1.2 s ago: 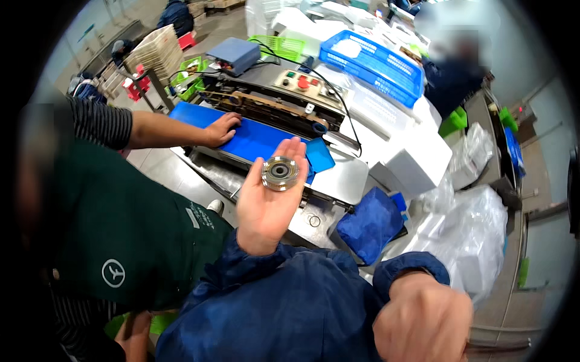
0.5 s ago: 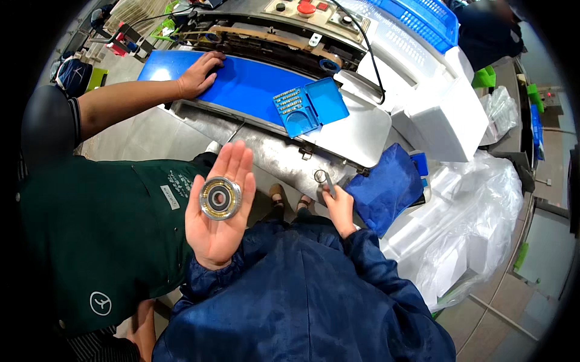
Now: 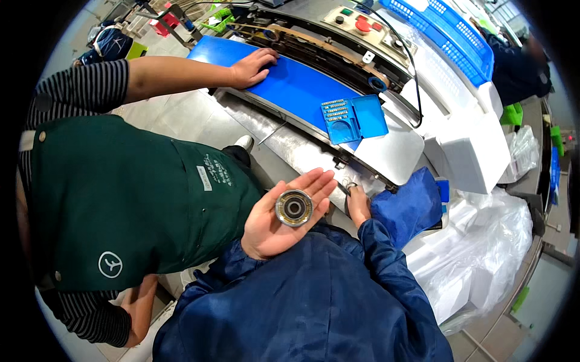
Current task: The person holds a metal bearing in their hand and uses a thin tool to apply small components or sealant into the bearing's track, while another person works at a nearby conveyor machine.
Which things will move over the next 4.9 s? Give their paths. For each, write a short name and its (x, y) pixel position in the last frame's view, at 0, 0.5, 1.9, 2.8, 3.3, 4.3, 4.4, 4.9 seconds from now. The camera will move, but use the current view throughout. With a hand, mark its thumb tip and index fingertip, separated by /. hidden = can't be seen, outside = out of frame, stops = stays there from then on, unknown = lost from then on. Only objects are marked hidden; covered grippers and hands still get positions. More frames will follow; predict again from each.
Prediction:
round metal bearing: (294, 207) (311, 210) (329, 226) (293, 213) (278, 215) (289, 217) (295, 217) (329, 230)
thin metal tweezers: (343, 189) (380, 236) (320, 267) (361, 204) hidden hidden hidden hidden
flat metal washer cover: hidden hidden hidden hidden hidden (373, 209) (378, 216) (335, 237)
left hand: (283, 178)/(318, 169) (304, 182)/(339, 175) (328, 194)/(365, 195) (285, 181)/(323, 177) (266, 185)/(303, 177) (281, 187)/(319, 181) (289, 188)/(328, 182) (329, 200)/(364, 203)
right hand: (348, 195)/(348, 191) (361, 226)/(365, 222) (334, 258)/(329, 238) (364, 216)/(364, 211) (358, 191)/(360, 185) (387, 206)/(358, 198) (393, 214)/(363, 205) (337, 250)/(344, 225)

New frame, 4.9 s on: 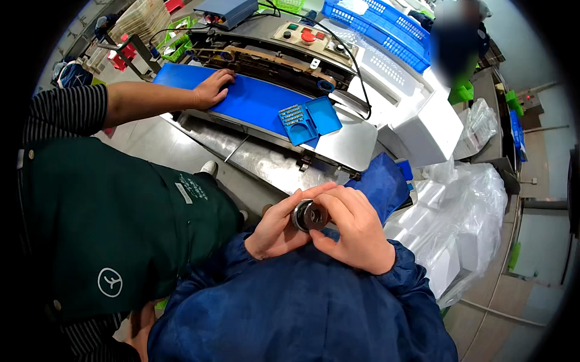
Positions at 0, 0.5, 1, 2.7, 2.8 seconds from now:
round metal bearing: (307, 215) (310, 217) (310, 216) (267, 201) (268, 201)
flat metal washer cover: (314, 215) (312, 218) (314, 216) (267, 201) (268, 201)
left hand: (302, 188)/(333, 185) (302, 191)/(333, 191) (307, 185)/(342, 183) (251, 175)/(284, 162) (253, 175)/(285, 162)
right hand: (319, 229)/(320, 201) (319, 229)/(315, 201) (324, 230)/(318, 205) (324, 179)/(328, 176) (324, 179)/(328, 175)

